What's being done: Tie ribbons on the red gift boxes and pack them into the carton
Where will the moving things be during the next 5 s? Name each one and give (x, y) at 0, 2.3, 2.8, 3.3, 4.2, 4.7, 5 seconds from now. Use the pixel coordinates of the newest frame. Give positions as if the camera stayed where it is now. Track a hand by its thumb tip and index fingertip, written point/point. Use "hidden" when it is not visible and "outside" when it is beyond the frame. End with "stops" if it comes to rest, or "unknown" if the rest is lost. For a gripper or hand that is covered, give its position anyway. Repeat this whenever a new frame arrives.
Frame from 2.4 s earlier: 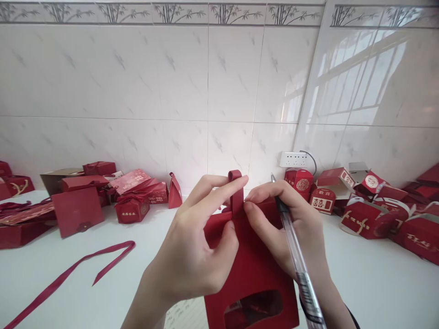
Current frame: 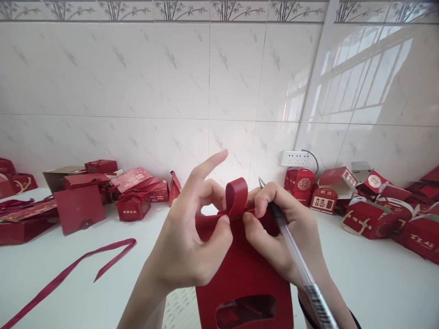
red gift box with window and ribbon loop: (243, 272) hidden hidden hidden hidden outside hidden
clear pen with black cap: (295, 256) hidden hidden (215, 279) (207, 277) (226, 296) (223, 282)
lined paper notepad: (182, 311) (182, 311) (182, 311) (182, 311) (182, 311) (182, 311) outside

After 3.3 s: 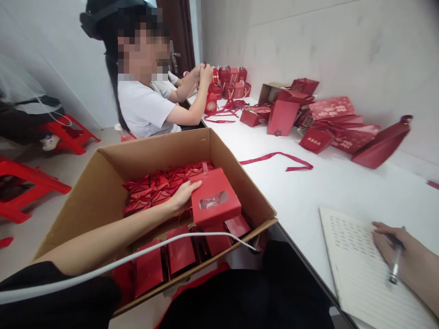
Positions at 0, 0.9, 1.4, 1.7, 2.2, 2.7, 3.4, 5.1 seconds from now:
red gift box with window and ribbon loop: (214, 197) (251, 204) (326, 223) stops
clear pen with black cap: (396, 258) (400, 249) outside outside outside (428, 266) (435, 268) outside
lined paper notepad: (367, 270) (367, 270) (367, 270) (359, 265) (360, 265) (362, 265) (364, 265) (410, 298)
left hand: (205, 183)/(206, 183) (232, 195)/(240, 184) (330, 192)/(333, 191) (352, 226)/(348, 215) (352, 232)/(349, 217) stops
right hand: (366, 234)/(372, 232) (396, 233)/(388, 228) outside/(397, 252) (395, 243)/(385, 257) (374, 238)/(388, 258) (367, 244)/(388, 261) (373, 246)/(397, 264) outside/(410, 251)

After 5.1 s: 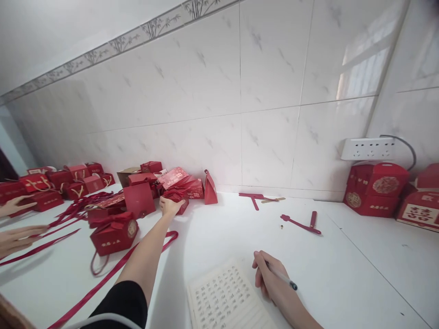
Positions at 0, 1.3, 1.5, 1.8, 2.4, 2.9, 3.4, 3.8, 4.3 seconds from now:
small red gift box with ribbon bow: hidden (265, 258) (261, 261) (260, 261) (249, 259) (252, 260) (251, 252) (251, 255) (253, 255)
clear pen with black cap: (280, 275) (314, 296) (316, 300) (319, 297) (308, 302) (310, 305) (309, 301) (309, 305) (309, 310)
right hand: (254, 250)/(256, 271) (279, 249)/(287, 260) (280, 251)/(286, 262) (283, 251)/(285, 260) (272, 258)/(277, 267) (272, 260)/(278, 268) (271, 258)/(277, 268) (271, 266)/(279, 276) (270, 269)/(279, 278)

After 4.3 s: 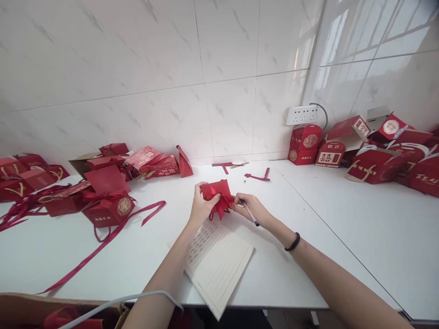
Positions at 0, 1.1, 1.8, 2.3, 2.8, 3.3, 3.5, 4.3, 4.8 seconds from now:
clear pen with black cap: (250, 213) (252, 208) (257, 209) (263, 209) (261, 216) (276, 221) stops
right hand: (232, 205)/(237, 209) (239, 214)/(248, 216) (243, 215)/(254, 218) (248, 218)/(260, 220) (270, 205)/(259, 201) (220, 210)/(223, 218) (219, 209)/(220, 221) (214, 222)/(219, 235) (213, 225)/(223, 237)

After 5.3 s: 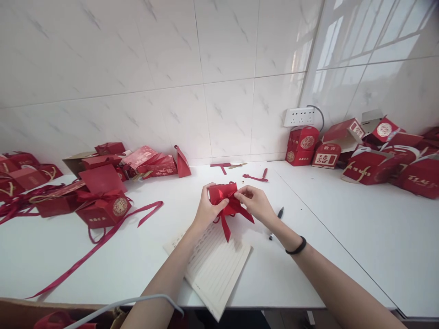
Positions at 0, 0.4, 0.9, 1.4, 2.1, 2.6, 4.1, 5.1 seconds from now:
left hand: (227, 198)/(216, 185) (227, 198)/(216, 185) (229, 199)/(217, 185) (228, 199)/(217, 185) (228, 199)/(217, 185) (225, 198)/(217, 184) (216, 199)/(215, 203) (215, 190)/(213, 201)
right hand: (235, 192)/(237, 197) (237, 193)/(238, 188) (237, 196)/(240, 191) (237, 192)/(239, 190) (238, 189)/(236, 190) (242, 187)/(242, 197) stops

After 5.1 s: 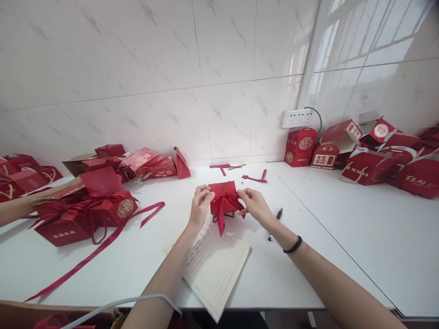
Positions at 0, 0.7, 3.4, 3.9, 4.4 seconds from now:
small red gift box with ribbon bow: (224, 198) (226, 198) outside hidden hidden
left hand: (213, 191)/(211, 203) (214, 192)/(211, 190) outside unknown

